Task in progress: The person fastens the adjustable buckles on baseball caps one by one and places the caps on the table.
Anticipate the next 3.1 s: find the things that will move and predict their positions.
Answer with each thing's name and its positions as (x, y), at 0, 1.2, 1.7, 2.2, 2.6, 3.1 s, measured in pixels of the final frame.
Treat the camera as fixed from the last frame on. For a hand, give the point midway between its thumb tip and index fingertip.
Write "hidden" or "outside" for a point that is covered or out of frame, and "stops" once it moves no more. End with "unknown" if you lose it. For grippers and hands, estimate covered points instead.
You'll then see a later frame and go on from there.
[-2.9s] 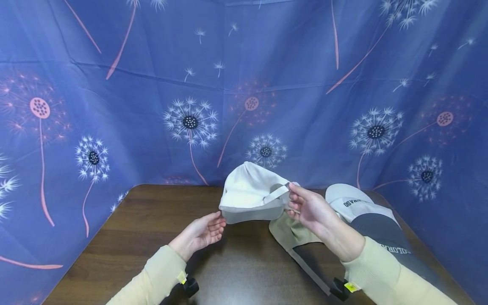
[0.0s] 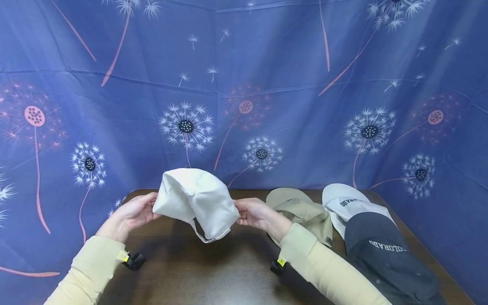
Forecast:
white baseball cap: (196, 201) (170, 210) (170, 213) stops
left hand: (163, 198) (146, 205) (149, 212) (148, 210) (146, 204) (149, 188)
right hand: (234, 205) (202, 219) (202, 220) (204, 214) (210, 212) (225, 205)

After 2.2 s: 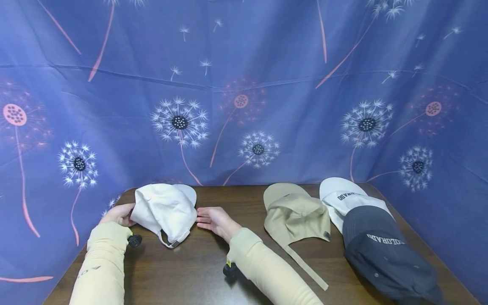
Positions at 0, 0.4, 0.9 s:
left hand: (142, 209) (140, 204) (143, 187)
right hand: (201, 213) (206, 210) (222, 203)

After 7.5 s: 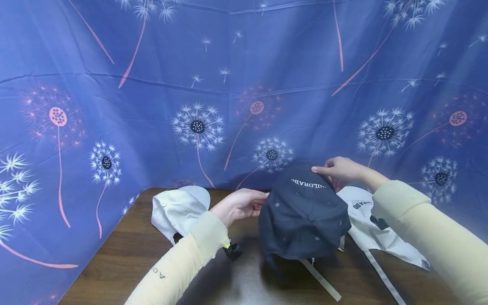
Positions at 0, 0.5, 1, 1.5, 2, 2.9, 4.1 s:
dark gray Colorado baseball cap: (303, 214) (293, 211) (282, 204) (267, 196) (260, 193) (259, 187) (263, 191)
left hand: (276, 198) (265, 191) (253, 186) (237, 186) (231, 190) (229, 189) (229, 201)
right hand: (326, 174) (314, 176) (303, 172) (311, 188) (298, 217) (292, 212) (314, 199)

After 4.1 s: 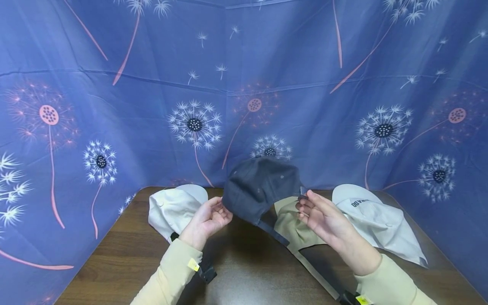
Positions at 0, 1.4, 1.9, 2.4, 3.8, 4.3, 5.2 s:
left hand: (227, 201) (223, 211) (263, 198) (286, 193) (281, 192) (283, 191) (282, 201)
right hand: (313, 198) (305, 198) (300, 197) (295, 197) (292, 191) (288, 192) (294, 191)

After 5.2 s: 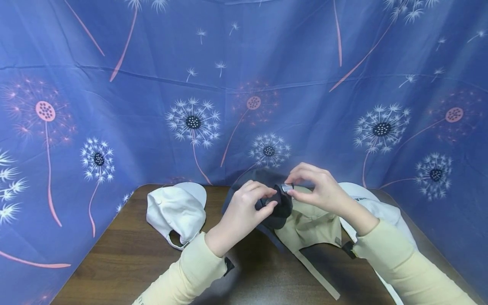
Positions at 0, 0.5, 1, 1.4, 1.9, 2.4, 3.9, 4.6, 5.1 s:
left hand: (281, 200) (287, 237) (287, 251) (285, 249) (296, 233) (286, 208) (285, 198) (289, 199) (289, 199)

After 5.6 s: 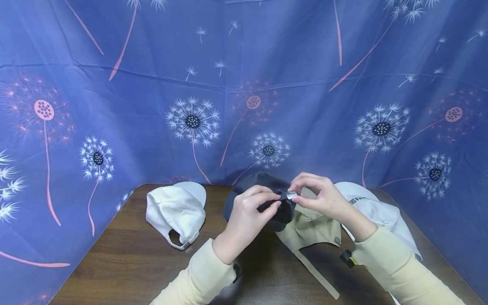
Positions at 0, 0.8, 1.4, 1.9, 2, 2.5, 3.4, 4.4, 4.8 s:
left hand: (285, 201) (289, 201) (286, 201) (290, 200) (289, 200) (288, 199) (277, 187) (276, 179) (280, 186)
right hand: (297, 197) (294, 199) (292, 199) (292, 199) (293, 197) (298, 194) (302, 203) (281, 186) (281, 187)

